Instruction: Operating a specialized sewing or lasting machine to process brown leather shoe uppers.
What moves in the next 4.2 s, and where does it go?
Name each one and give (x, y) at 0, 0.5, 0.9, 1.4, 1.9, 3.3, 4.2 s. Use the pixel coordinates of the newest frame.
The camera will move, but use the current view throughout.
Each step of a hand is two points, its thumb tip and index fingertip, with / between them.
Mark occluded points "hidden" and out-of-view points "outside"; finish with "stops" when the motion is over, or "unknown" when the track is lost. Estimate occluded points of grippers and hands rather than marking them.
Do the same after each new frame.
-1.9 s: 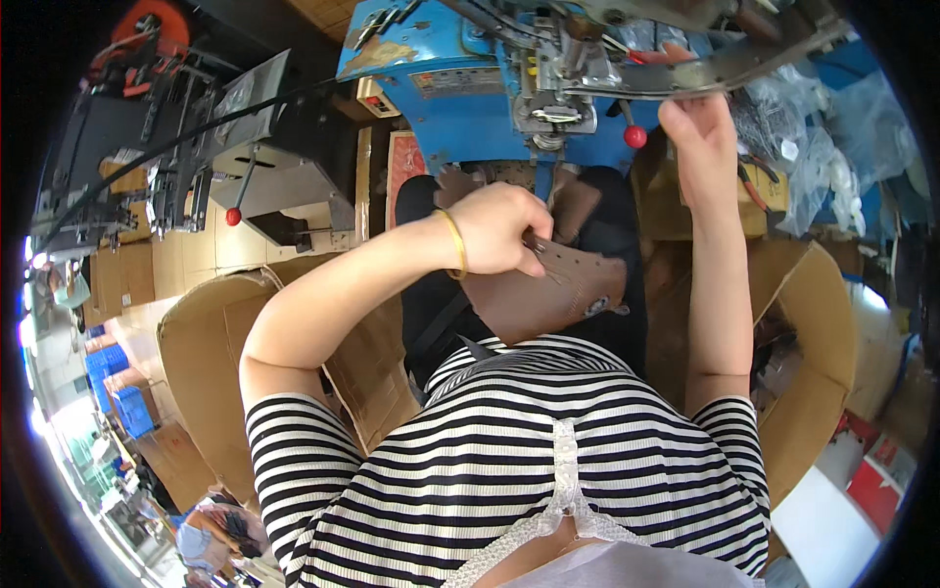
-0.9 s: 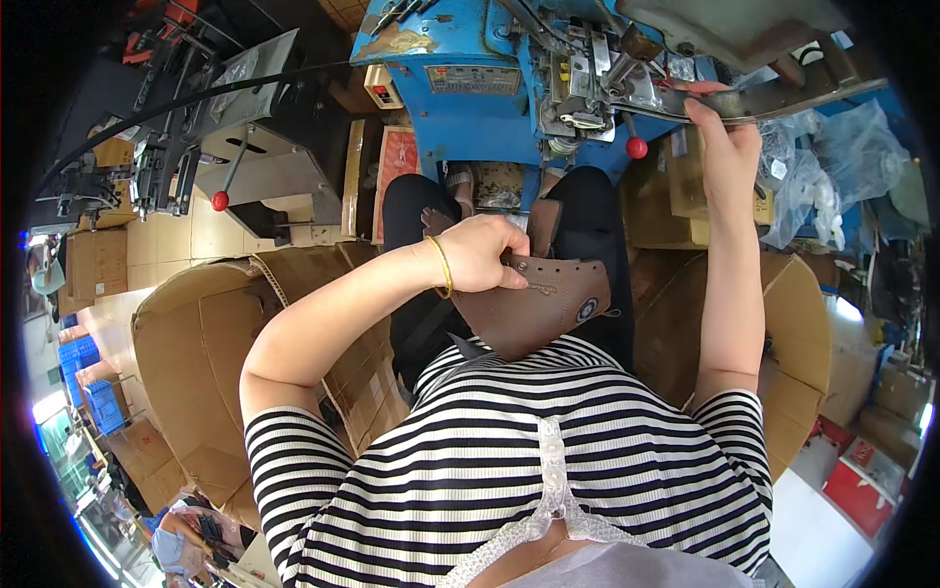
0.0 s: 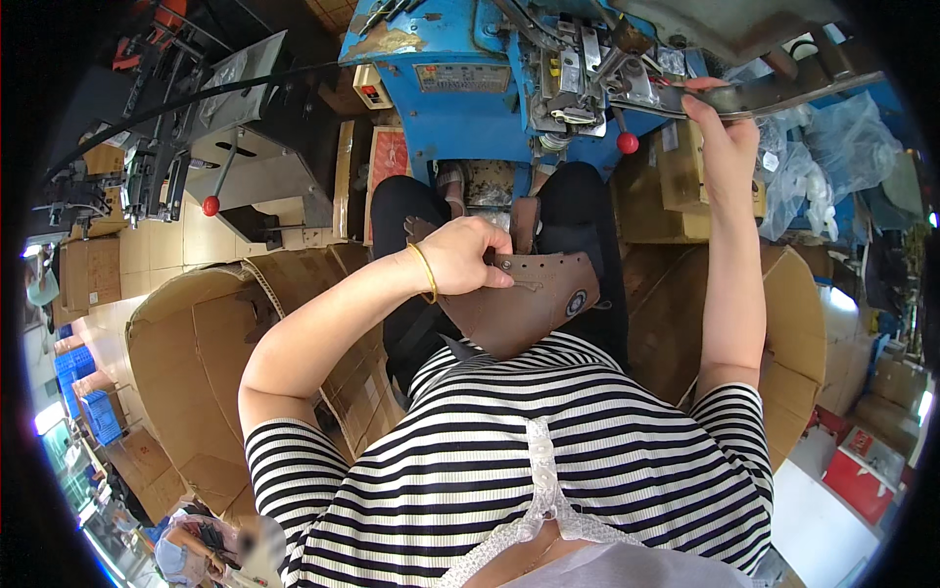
brown leather shoe upper: (520, 298) (521, 307) (525, 231) (531, 229) (524, 317) (567, 163) (550, 164)
left hand: (504, 283)/(496, 261) (511, 304)/(505, 272) (481, 289)/(486, 289) (491, 297)/(491, 293) (514, 322)/(511, 307) (556, 109)/(531, 86) (538, 108)/(524, 95)
right hand: (687, 99)/(686, 83) (580, 294)/(570, 235) (577, 326)/(575, 317) (572, 313)/(553, 297) (593, 285)/(573, 277) (625, 139)/(613, 131) (610, 136)/(600, 132)

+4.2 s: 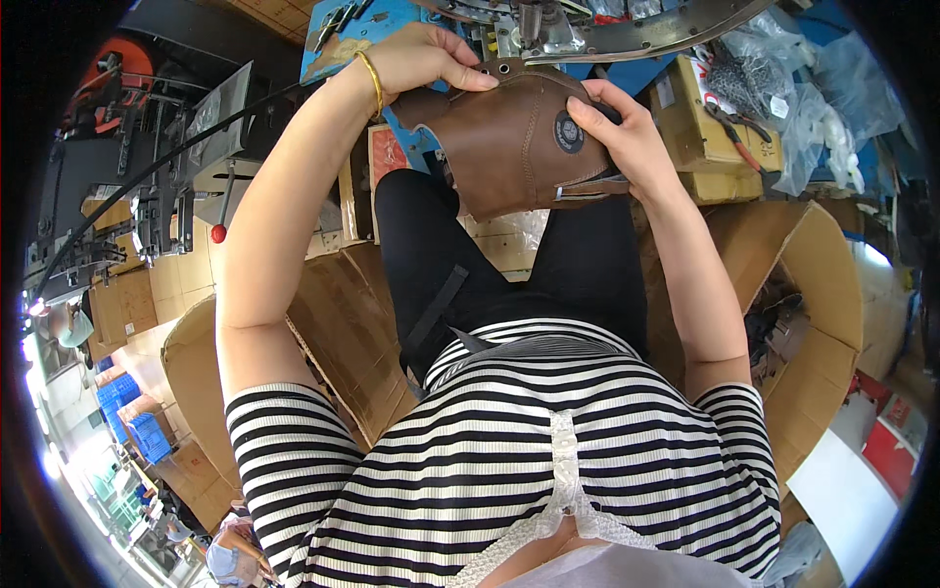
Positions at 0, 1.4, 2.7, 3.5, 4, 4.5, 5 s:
brown leather shoe upper: (514, 144) (497, 147) (482, 165) (465, 166) (467, 187) (421, 227) (481, 265)
left hand: (489, 88)/(476, 76) (511, 73)/(478, 50) (490, 70)/(489, 83) (493, 66)/(487, 77) (475, 99)/(466, 104) (455, 233)/(416, 245) (447, 333)/(451, 291)
right hand: (570, 102)/(564, 99) (568, 126)/(577, 94) (529, 131)/(547, 101) (532, 122)/(529, 110) (526, 172)/(542, 135) (400, 337)/(377, 302) (497, 258)/(489, 241)

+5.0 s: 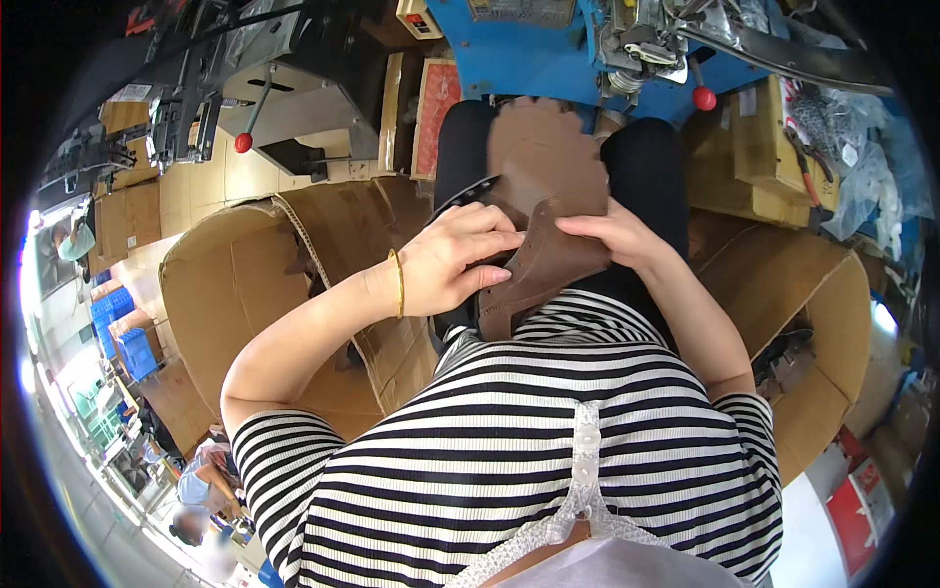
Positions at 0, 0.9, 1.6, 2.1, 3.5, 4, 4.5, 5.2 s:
brown leather shoe upper: (546, 220) (637, 239) (642, 206) (679, 127) (648, 130) (666, 126) (656, 115) (639, 113)
left hand: (499, 286)/(513, 241) (539, 300)/(538, 303) (587, 152)/(590, 134) (632, 30)/(607, 32) (624, 23)/(592, 22) (625, 27)/(596, 30) (618, 22)/(586, 32) (629, 24)/(583, 29)
right hand: (563, 217)/(552, 197) (625, 303)/(614, 282) (713, 244)/(686, 209) (760, 161)/(743, 138) (740, 60)/(741, 49) (756, 130)/(724, 120) (738, 130)/(735, 132) (730, 131)/(713, 123)

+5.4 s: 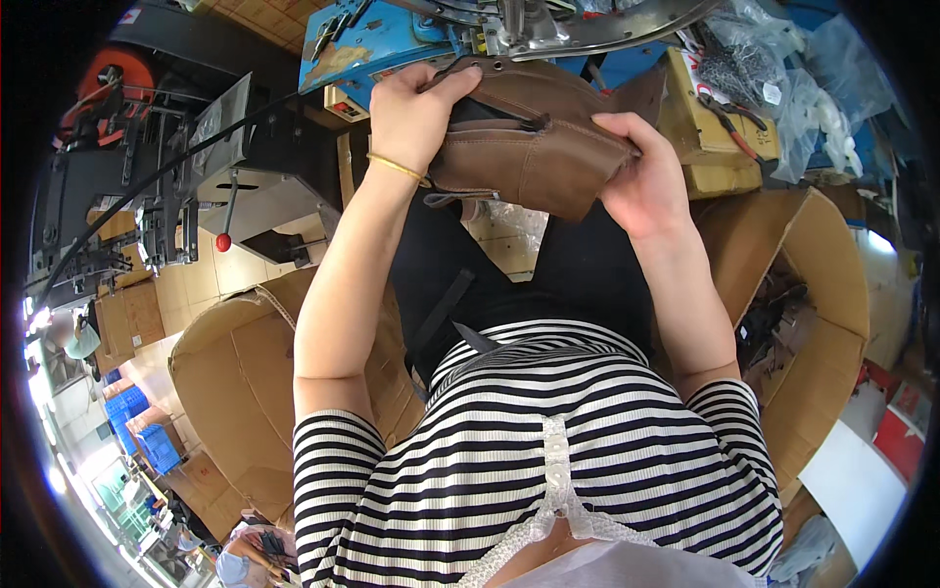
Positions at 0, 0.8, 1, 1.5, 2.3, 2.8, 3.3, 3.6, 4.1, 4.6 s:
brown leather shoe upper: (523, 140) (519, 144) (523, 143) (517, 140) (515, 140) (515, 144) (502, 132) (506, 139) (470, 129) (471, 132)
left hand: (470, 72)/(452, 94) (472, 73)/(443, 79) (471, 73)/(446, 84) (487, 69)/(480, 64) (494, 67)/(479, 65) (500, 84)/(493, 80) (491, 74)/(488, 77) (499, 84)/(496, 90) (486, 60)/(487, 64) (499, 60)/(482, 60)
right hand: (600, 112)/(600, 119) (592, 114)/(586, 114) (595, 110)/(579, 109) (574, 110)/(574, 105) (570, 103)/(563, 100) (557, 132)/(543, 113) (539, 99)/(534, 89) (547, 124)/(532, 112) (501, 102)/(490, 86) (514, 93)/(515, 87)

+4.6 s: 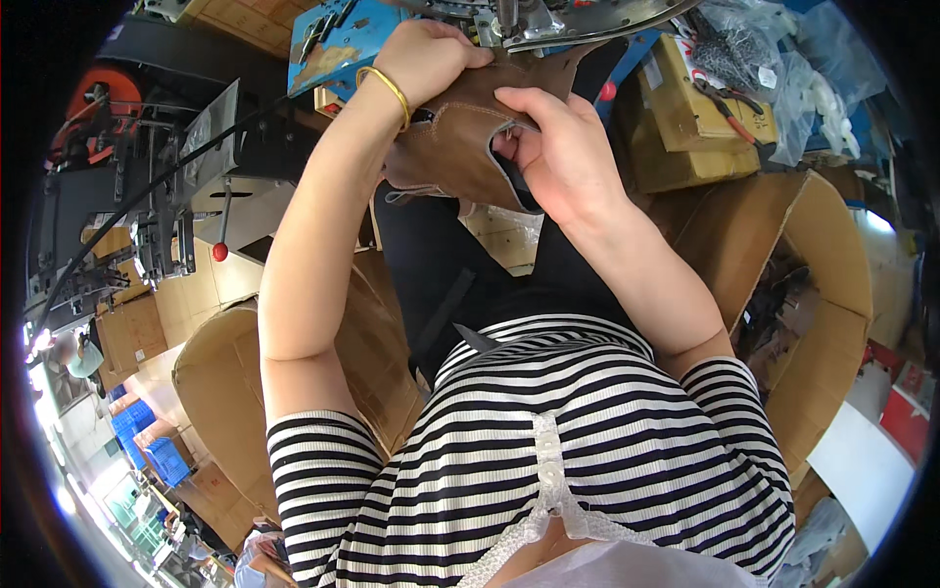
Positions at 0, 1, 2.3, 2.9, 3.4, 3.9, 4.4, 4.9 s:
brown leather shoe upper: (463, 129) (257, 263) hidden hidden hidden hidden hidden hidden
brown leather shoe upper: hidden hidden (662, 278) (798, 361) (485, 286) (416, 245) (397, 246) (395, 263)
left hand: (487, 55)/(470, 55) (203, 273)/(211, 249) (229, 349)/(224, 350) (718, 378)/(743, 278) (466, 298)/(455, 271) (465, 279)/(425, 256) (478, 287)/(472, 275) (461, 266)/(445, 256)
right hand: (505, 87)/(505, 81) (776, 275)/(786, 251) (668, 287)/(667, 285) (837, 347)/(844, 339) (469, 241)/(459, 231) (438, 207)/(438, 208) (449, 225)/(450, 227) (477, 239)/(435, 239)

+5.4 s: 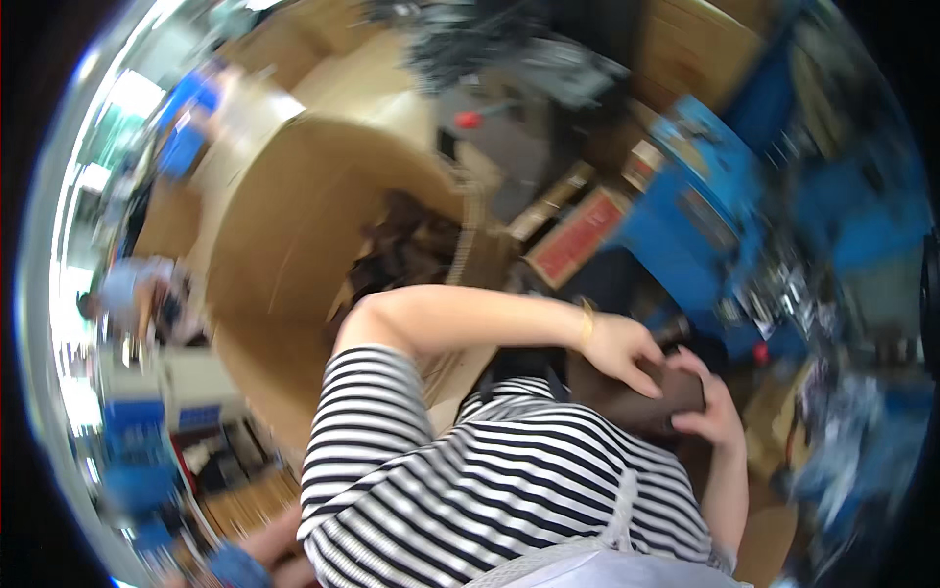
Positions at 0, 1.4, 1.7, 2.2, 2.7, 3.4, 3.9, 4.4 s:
brown leather shoe upper: (646, 397) (745, 347) (739, 347) (741, 348) (737, 340) (734, 334) (735, 334) (727, 331)
left hand: (648, 393)/(648, 377) (759, 280)/(776, 286) (756, 284)/(772, 288) (755, 293)/(767, 294) (747, 286)/(757, 286) (731, 281)/(744, 274) (729, 281)/(742, 274) (718, 275)/(728, 272)
right hand: (671, 426)/(670, 373) (774, 361)/(767, 342) (764, 360)/(758, 341) (771, 359)/(767, 344) (765, 350)/(758, 338) (772, 342)/(763, 336) (772, 342)/(764, 336) (773, 327)/(763, 326)

